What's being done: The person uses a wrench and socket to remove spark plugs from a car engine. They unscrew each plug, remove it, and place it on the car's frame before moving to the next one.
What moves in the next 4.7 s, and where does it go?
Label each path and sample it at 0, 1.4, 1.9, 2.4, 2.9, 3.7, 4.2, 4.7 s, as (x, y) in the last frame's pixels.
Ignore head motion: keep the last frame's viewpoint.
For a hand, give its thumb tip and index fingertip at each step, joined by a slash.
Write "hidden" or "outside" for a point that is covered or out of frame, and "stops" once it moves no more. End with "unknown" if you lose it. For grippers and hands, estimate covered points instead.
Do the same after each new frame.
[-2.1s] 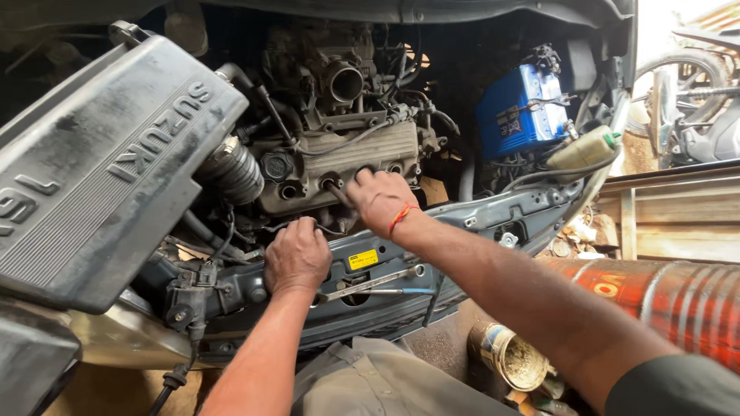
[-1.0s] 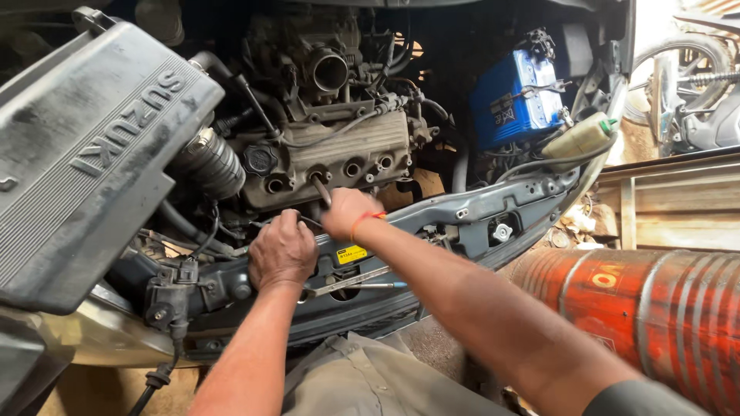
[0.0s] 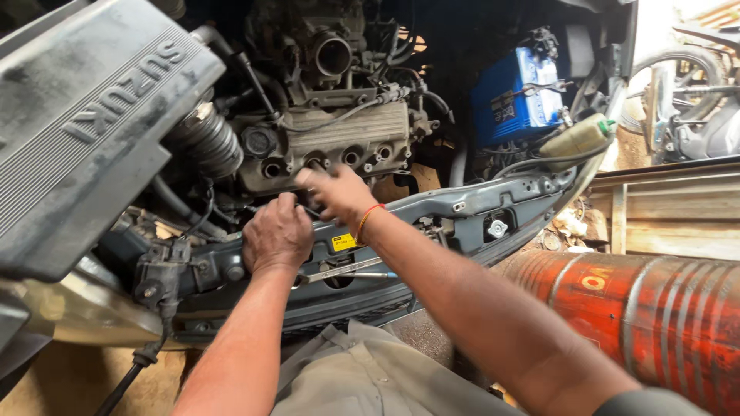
right hand: (302, 181)/(316, 179) (302, 188)/(310, 189) (359, 191)/(353, 193) (357, 177)/(329, 183) (319, 208)/(337, 200) (328, 184)/(328, 169) (322, 203)/(332, 196) (346, 193)/(335, 195)

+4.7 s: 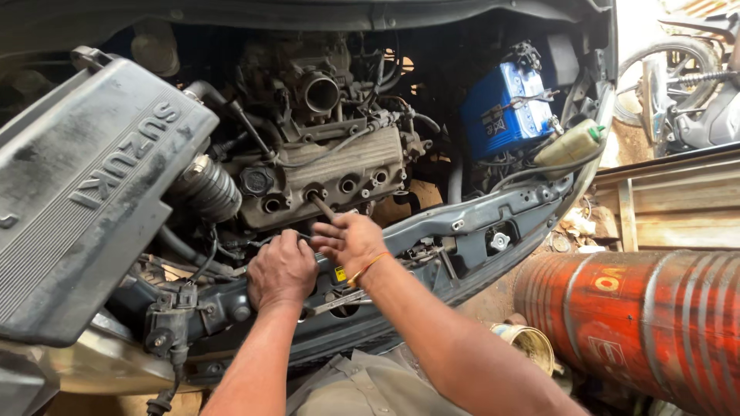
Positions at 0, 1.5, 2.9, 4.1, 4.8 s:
right hand: (337, 220)/(327, 222) (320, 209)/(324, 202) (316, 212)/(311, 191) (359, 190)/(313, 212) (334, 233)/(333, 212)

